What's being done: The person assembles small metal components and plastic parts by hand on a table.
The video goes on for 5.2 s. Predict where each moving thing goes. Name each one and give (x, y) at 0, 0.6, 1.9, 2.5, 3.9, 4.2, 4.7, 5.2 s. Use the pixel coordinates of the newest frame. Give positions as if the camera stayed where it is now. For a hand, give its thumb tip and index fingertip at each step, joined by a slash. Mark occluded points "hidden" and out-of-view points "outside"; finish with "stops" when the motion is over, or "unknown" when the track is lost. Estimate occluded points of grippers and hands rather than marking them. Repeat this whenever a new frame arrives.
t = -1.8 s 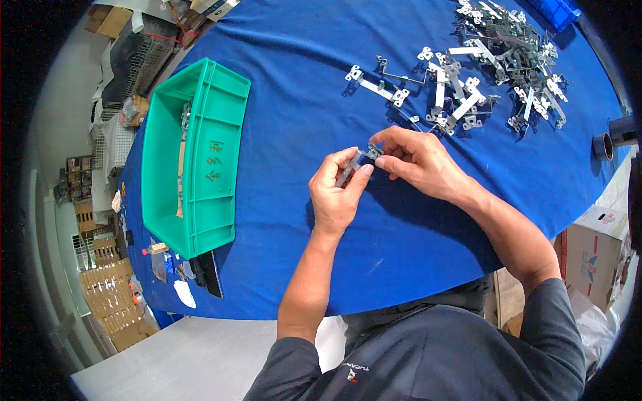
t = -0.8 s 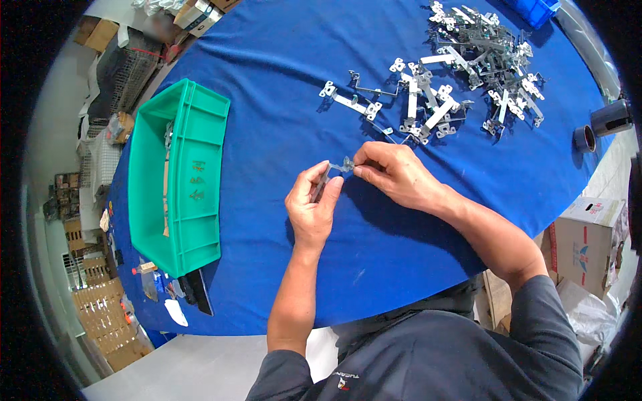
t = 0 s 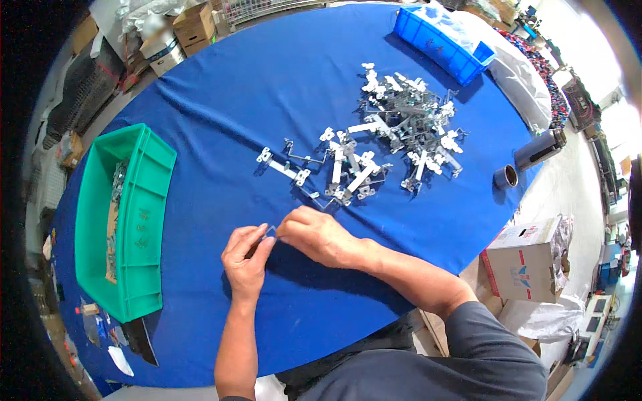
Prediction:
bent silver metal bracket: (263, 238) (254, 255) (274, 234) (284, 238) (284, 238) (276, 233) stops
small metal pin: (277, 228) (272, 231) hidden (287, 223) hidden (290, 212) hidden hidden
left hand: (269, 238)/(264, 224) (250, 238)/(251, 224) (269, 235)/(265, 223) (283, 240)/(278, 231) (284, 240)/(279, 231) (273, 235)/(269, 227) (268, 234)/(266, 228) (267, 233)/(265, 225)
right hand: (287, 238)/(283, 231) (281, 239)/(281, 238) (290, 231)/(292, 227) (290, 223)/(291, 223) (291, 226)/(288, 228) (293, 218)/(289, 219) (289, 231)/(288, 234) (290, 230)/(289, 231)

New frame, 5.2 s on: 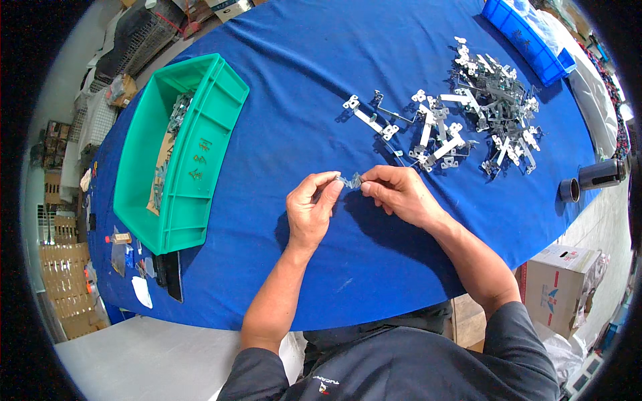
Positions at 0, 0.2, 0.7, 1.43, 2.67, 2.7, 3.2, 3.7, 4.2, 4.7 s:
bent silver metal bracket: (346, 182) (346, 183) (347, 186) (359, 192) (359, 193) (359, 193) (344, 179) (347, 181) (352, 186) (348, 180)
left hand: (339, 182)/(338, 174) (340, 184)/(339, 176) (341, 185)/(341, 178) (356, 194)/(352, 184) (355, 193)/(352, 183) (356, 193)/(352, 183) (336, 180)/(334, 174) (339, 181)/(336, 177) (349, 187)/(346, 181) (339, 182)/(338, 178)

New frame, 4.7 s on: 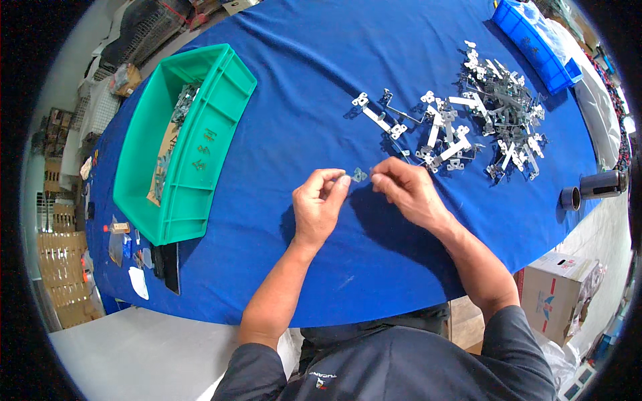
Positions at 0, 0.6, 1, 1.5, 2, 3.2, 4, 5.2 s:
left hand: (345, 179)/(344, 174) (351, 182)/(349, 176) (351, 182)/(348, 177) (344, 177)/(342, 173) (344, 177)/(343, 174) (357, 185)/(354, 179) (349, 181)/(346, 175) (348, 180)/(345, 177)

